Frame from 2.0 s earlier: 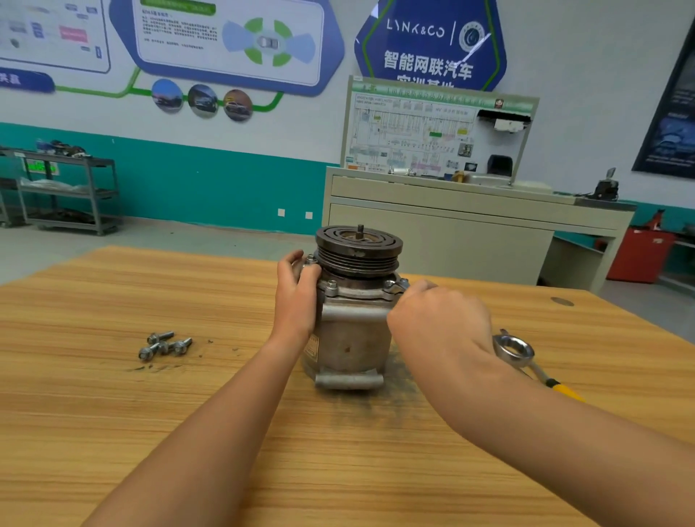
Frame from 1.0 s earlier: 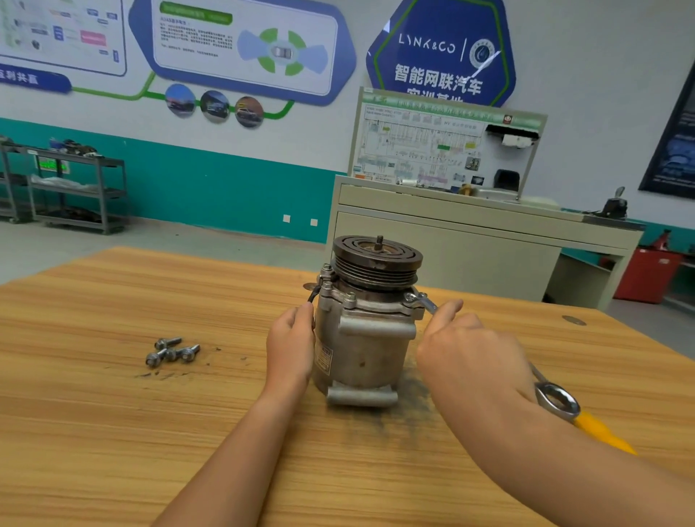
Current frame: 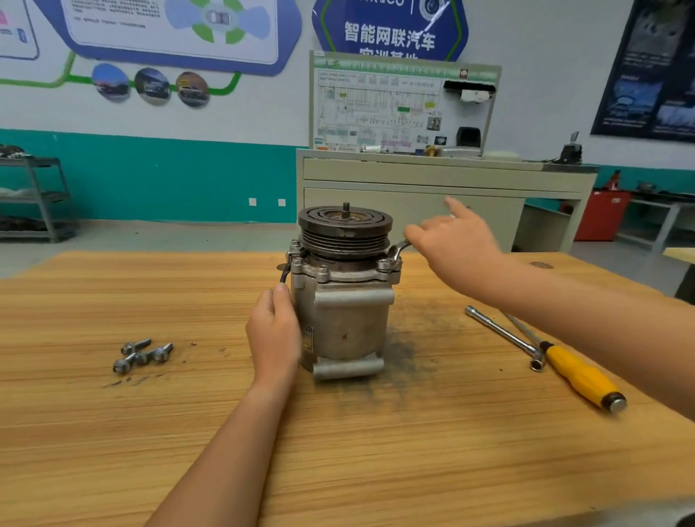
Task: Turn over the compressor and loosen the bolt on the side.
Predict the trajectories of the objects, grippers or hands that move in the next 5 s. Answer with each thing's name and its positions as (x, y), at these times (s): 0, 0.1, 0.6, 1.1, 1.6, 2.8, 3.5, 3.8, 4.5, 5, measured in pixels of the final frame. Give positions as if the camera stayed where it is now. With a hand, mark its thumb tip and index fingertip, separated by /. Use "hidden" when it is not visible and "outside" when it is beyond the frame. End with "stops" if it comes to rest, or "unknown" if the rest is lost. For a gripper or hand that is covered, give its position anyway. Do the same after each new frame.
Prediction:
silver offset ring wrench: (426, 234) (411, 232) (465, 264) (477, 256) (474, 251) (478, 271) (449, 247) (420, 234) (481, 274) (473, 268)
right hand: (432, 235)/(412, 230) (418, 234)/(396, 223) (454, 264)/(438, 252) (446, 259)/(432, 267) (446, 253)/(435, 247) (455, 265)/(428, 253) (445, 242)/(426, 238) (419, 228)/(405, 220) (473, 270)/(451, 262) (464, 261)/(437, 251)

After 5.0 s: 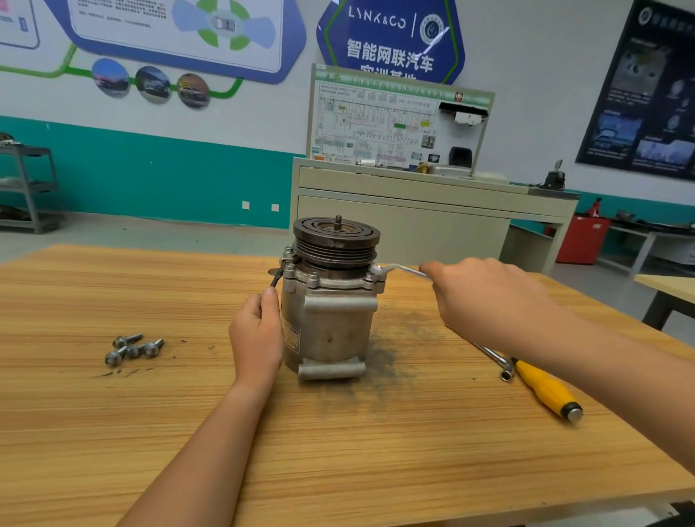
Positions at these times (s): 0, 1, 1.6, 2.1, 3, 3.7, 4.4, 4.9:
silver offset ring wrench: (451, 283) (450, 282) (392, 251) (450, 290) (442, 324) (452, 309) (453, 295) (445, 289)
right hand: (442, 276)/(419, 265) (432, 281)/(442, 286) (394, 243)/(384, 240) (438, 286)/(419, 262) (447, 328)/(435, 316) (440, 294)/(415, 268) (400, 313)/(408, 260) (440, 292)/(409, 259)

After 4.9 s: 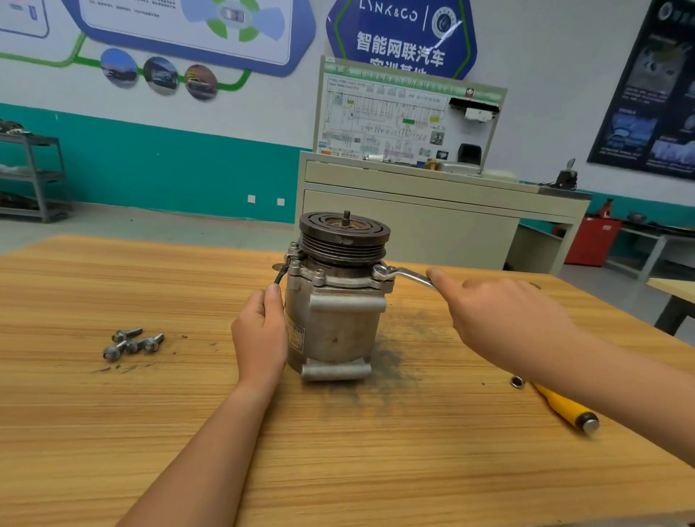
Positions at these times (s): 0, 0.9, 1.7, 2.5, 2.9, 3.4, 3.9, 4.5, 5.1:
silver offset ring wrench: (458, 291) (454, 280) (462, 271) (445, 263) (457, 301) (461, 290) (413, 246) (459, 282) (453, 290)
right hand: (452, 294)/(420, 258) (434, 295)/(413, 279) (456, 271)/(419, 250) (438, 256)/(433, 255) (444, 300)/(419, 277) (430, 289)/(427, 281) (423, 250)/(403, 244) (450, 277)/(441, 279) (430, 291)/(415, 286)

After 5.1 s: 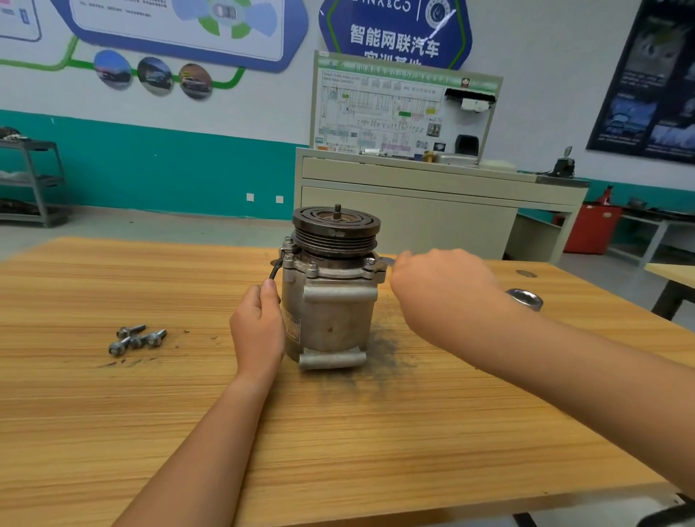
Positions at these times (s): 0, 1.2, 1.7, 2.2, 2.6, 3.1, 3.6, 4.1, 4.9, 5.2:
silver offset ring wrench: (440, 277) (444, 258) (447, 273) (445, 258) (395, 237) (445, 274) (452, 282) (448, 267) (450, 261) (450, 269)
right hand: (417, 278)/(404, 274) (426, 258)/(424, 261) (432, 261)/(404, 253) (431, 255)/(415, 251) (404, 240)/(378, 228) (435, 283)/(409, 243) (435, 275)/(414, 251) (439, 268)/(413, 253) (445, 264)/(410, 246) (438, 267)/(398, 232)

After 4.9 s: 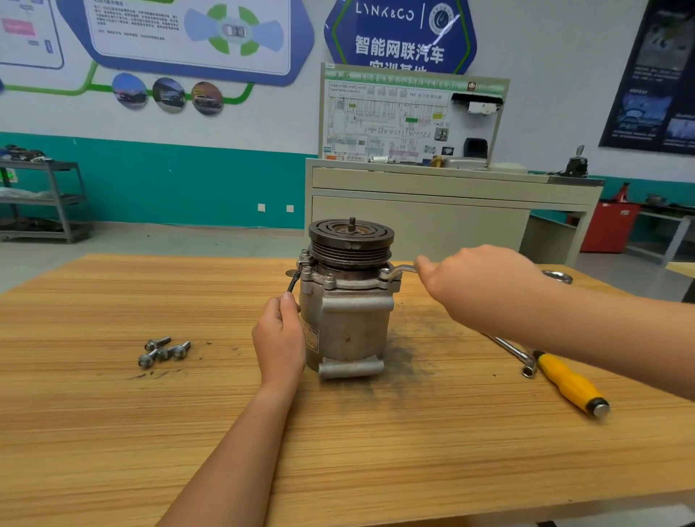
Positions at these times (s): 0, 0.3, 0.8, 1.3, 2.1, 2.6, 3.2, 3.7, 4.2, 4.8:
silver offset ring wrench: (465, 271) (465, 278) (427, 244) (465, 230) (464, 285) (462, 270) (424, 250) (457, 246) (460, 295) (461, 274)
right hand: (460, 274)/(424, 257) (453, 276)/(412, 243) (438, 251)/(413, 239) (458, 239)/(455, 236) (444, 285)/(428, 279) (439, 278)/(433, 270) (427, 252)/(409, 244) (445, 247)/(432, 249) (452, 295)/(428, 277) (433, 283)/(425, 274)

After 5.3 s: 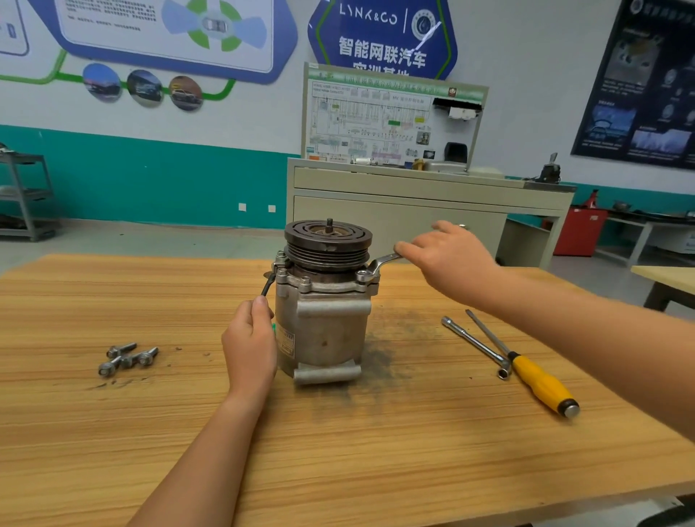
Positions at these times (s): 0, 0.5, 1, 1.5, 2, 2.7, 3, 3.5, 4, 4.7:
silver offset ring wrench: (415, 249) (433, 244) (436, 299) (430, 292) (431, 264) (439, 281) (436, 283) (429, 286) (432, 289) (428, 249)
right hand: (423, 252)/(398, 243) (419, 235)/(413, 232) (419, 288)/(409, 287) (424, 296)/(393, 264) (410, 269)/(414, 281) (405, 293)/(409, 284) (416, 283)/(415, 278) (417, 292)/(420, 298) (413, 285)/(423, 291) (425, 251)/(410, 247)

